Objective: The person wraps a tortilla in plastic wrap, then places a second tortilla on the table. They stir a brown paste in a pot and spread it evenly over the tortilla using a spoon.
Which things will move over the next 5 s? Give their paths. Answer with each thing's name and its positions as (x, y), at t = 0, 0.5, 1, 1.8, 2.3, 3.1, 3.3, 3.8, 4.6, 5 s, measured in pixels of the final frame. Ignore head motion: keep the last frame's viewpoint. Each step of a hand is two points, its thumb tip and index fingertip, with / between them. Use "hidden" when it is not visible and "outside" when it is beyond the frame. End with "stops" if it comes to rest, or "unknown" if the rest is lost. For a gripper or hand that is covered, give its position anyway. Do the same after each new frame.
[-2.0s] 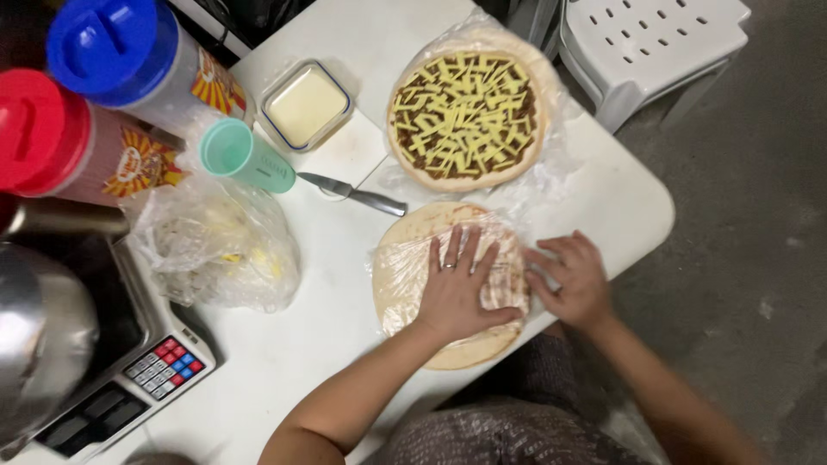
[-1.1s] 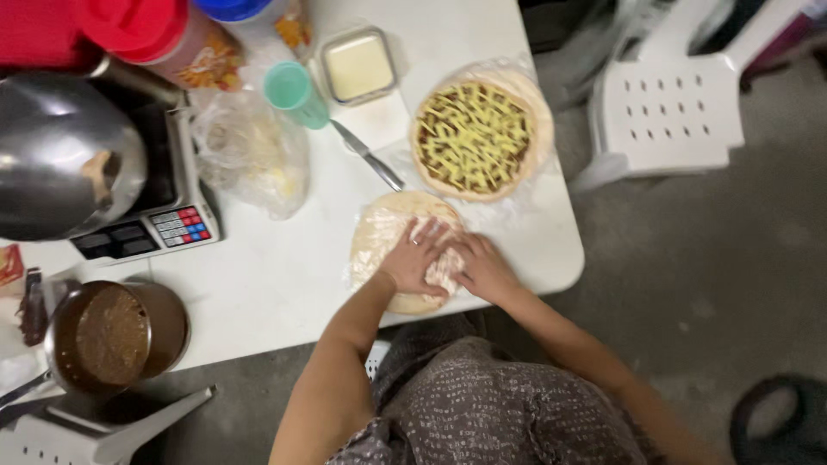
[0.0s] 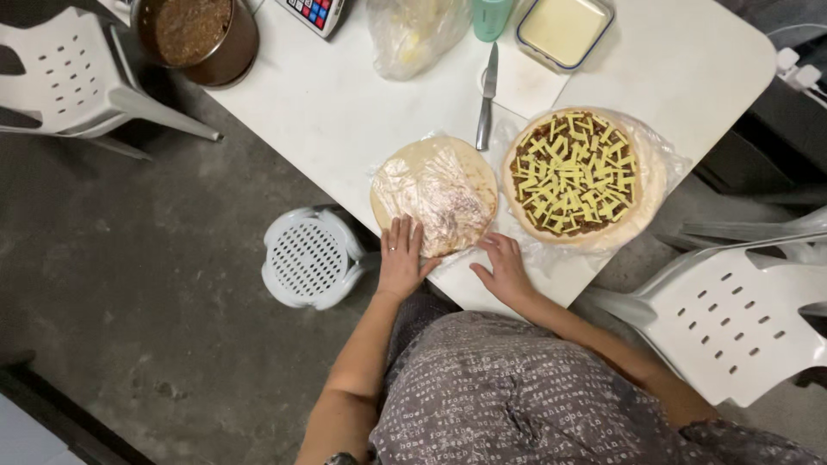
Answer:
pizza topped with brown sauce and cheese strips: (572, 176) (572, 176) (572, 176) (572, 176) (572, 176) (574, 178) (577, 179) (577, 182) (556, 197) (453, 203)
left hand: (447, 253)/(423, 209) (448, 255)/(422, 210) (447, 257)/(414, 209) (486, 199)/(481, 185) (525, 173)/(519, 175) (528, 172)/(531, 168) (528, 173)/(533, 168) (528, 178)/(538, 176) (502, 188)/(511, 184) (399, 198)/(409, 193)
right hand: (465, 261)/(473, 231) (476, 268)/(479, 243) (459, 264)/(455, 238) (606, 182)/(621, 162) (654, 147)/(657, 150) (629, 150)/(631, 160) (632, 146)/(633, 151) (634, 138)/(632, 152) (613, 165)/(606, 174) (494, 172)/(490, 178)

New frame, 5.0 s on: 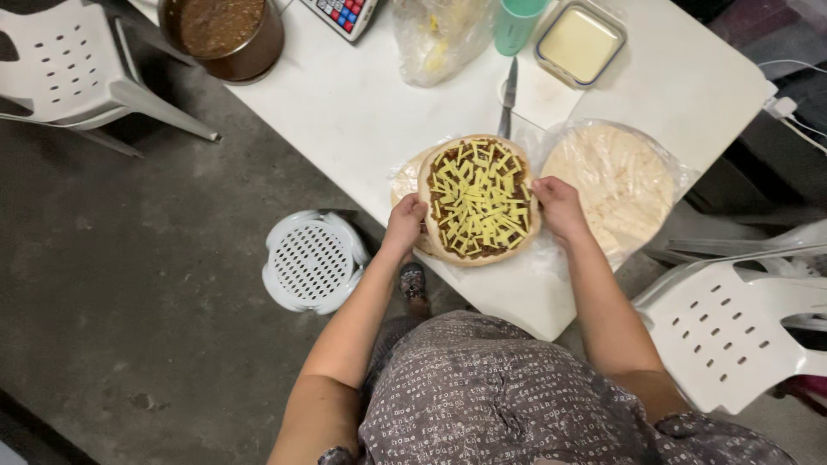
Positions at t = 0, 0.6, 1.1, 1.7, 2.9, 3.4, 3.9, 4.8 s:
pizza topped with brown sauce and cheese strips: (478, 200) (452, 199) (452, 199) (450, 199) (460, 201) stops
pale tortilla with small speckles: (607, 187) (607, 187) (607, 187) (607, 187) (607, 187) (607, 187) (607, 187) (625, 178)
left hand: (432, 192)/(441, 188) (401, 183)/(406, 180) (401, 196)/(400, 190) (404, 204)/(402, 202) (588, 227)/(567, 204) (593, 231)/(581, 211) (577, 223)/(557, 201) (580, 241)/(599, 209)
right hand: (525, 170)/(520, 176) (491, 164)/(486, 172) (496, 172)/(496, 169) (498, 191)/(482, 174) (578, 237)/(586, 213) (576, 222)/(581, 202) (567, 228)/(577, 189) (602, 201)/(604, 191)

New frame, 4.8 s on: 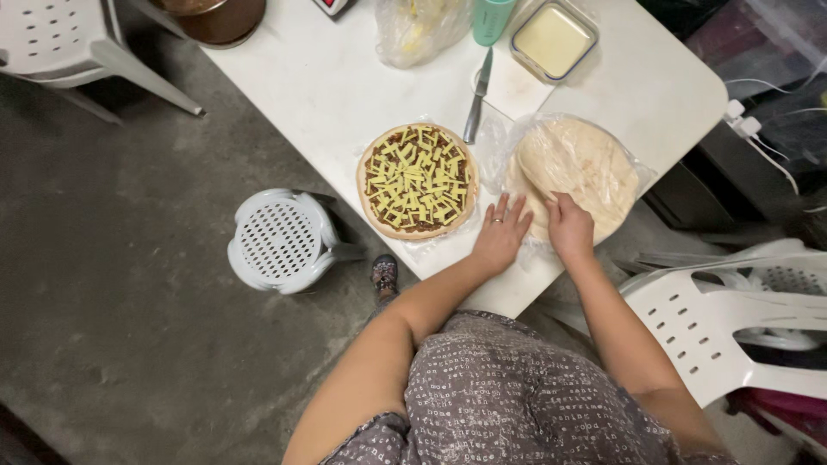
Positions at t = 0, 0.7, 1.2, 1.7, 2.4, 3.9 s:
pale tortilla with small speckles: (579, 176) (599, 174) (722, 154) (673, 236) (479, 93) (417, 186)
clear plastic tortilla bag: (570, 181) (536, 189) (529, 157) (555, 178) stops
left hand: (521, 228)/(542, 197) (526, 228)/(545, 202) (569, 243)/(553, 190) (547, 179)/(582, 243) (390, 65)/(399, 52) (376, 130)/(372, 125)
right hand: (542, 188)/(546, 179) (665, 208)/(665, 200) outside (736, 308)/(738, 295) (540, 106)/(535, 94) (446, 193)/(464, 195)

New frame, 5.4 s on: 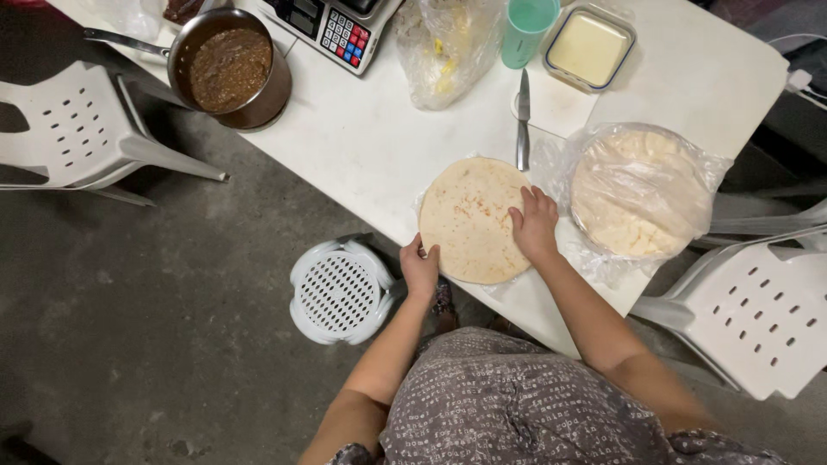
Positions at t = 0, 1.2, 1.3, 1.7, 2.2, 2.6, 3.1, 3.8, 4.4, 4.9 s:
clear plastic tortilla bag: (634, 194) (672, 197) (676, 200) (685, 204) (691, 196) (694, 190) (688, 182) (679, 184) (691, 190) (682, 193)
left hand: (440, 236)/(419, 220) (630, 234)/(647, 191) (636, 232)/(657, 196) (649, 238)/(652, 222) (659, 169)/(664, 162) (681, 160)/(686, 150) (674, 180)/(693, 157) (622, 219)/(602, 194) (632, 219)/(621, 192) (631, 235)/(608, 214)
right hand: (503, 200)/(520, 173) (651, 237)/(664, 225) (673, 230)/(701, 210) (656, 244)/(680, 218) (633, 237)/(645, 231) (677, 164)/(683, 154) (671, 183)/(694, 138) (657, 229)/(655, 213) (636, 252)/(641, 216) (641, 255)/(631, 226)

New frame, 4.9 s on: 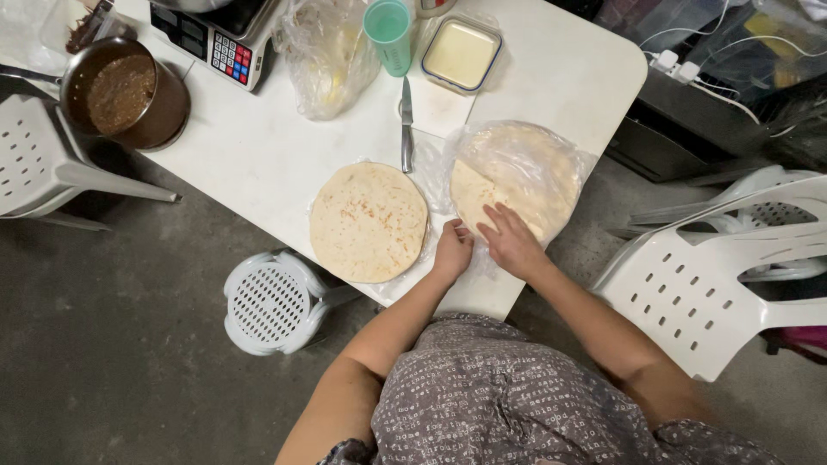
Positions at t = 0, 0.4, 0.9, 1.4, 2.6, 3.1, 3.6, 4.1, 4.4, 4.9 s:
tortilla with brown spots: (514, 185) (514, 185) (514, 185) (514, 185) (512, 178) (513, 178) (515, 179) (511, 177) (493, 193) (582, 146)
clear plastic tortilla bag: (516, 182) (518, 181) (519, 178) (519, 175) (517, 173) (517, 172) (520, 173) (517, 173) (510, 178) (483, 198)
left hand: (476, 225)/(460, 207) (474, 205)/(451, 196) (457, 191)/(462, 197) (484, 208)/(474, 199) (472, 196)/(471, 186) (472, 195)/(471, 186) (472, 191)/(471, 188) (468, 195)/(464, 192) (479, 202)/(469, 193) (464, 195)/(458, 189)
right hand: (485, 243)/(472, 217) (483, 234)/(478, 219) (461, 222)/(472, 189) (468, 235)/(472, 185) (472, 228)/(476, 180) (466, 215)/(469, 175) (480, 204)/(474, 167) (499, 199)/(488, 174) (494, 229)/(478, 208) (647, 188)/(645, 166)

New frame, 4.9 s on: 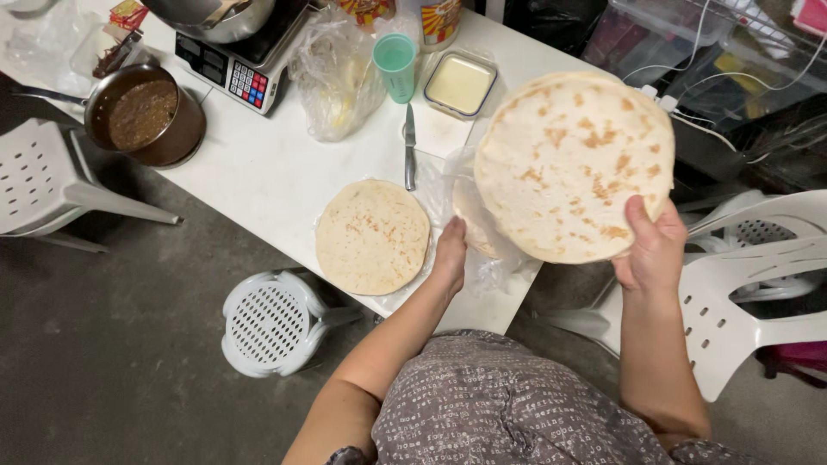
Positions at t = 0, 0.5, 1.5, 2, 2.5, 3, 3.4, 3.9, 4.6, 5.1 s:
tortilla with brown spots: (574, 168) (623, 177) (653, 260) (443, 211) (276, 217) (278, 254) (258, 263) (226, 195) (243, 162) (250, 169)
clear plastic tortilla bag: (481, 220) (481, 205) (496, 207) (542, 199) stops
left hand: (466, 209)/(460, 206) (509, 256)/(504, 218) (515, 213)/(512, 179) (363, 231)/(378, 214) (240, 243)/(236, 230) (247, 278)/(239, 262) (223, 288)/(217, 275) (202, 206)/(195, 195) (218, 168)/(206, 160) (222, 176)/(212, 169)
right hand: (634, 200)/(631, 181) (679, 225)/(678, 193) (711, 318)/(712, 284) (497, 232)/(494, 212) (316, 237)/(327, 216) (309, 239)/(321, 230) (303, 243)/(310, 220) (322, 234)/(325, 219) (302, 194)/(305, 195) (255, 222)/(263, 213)

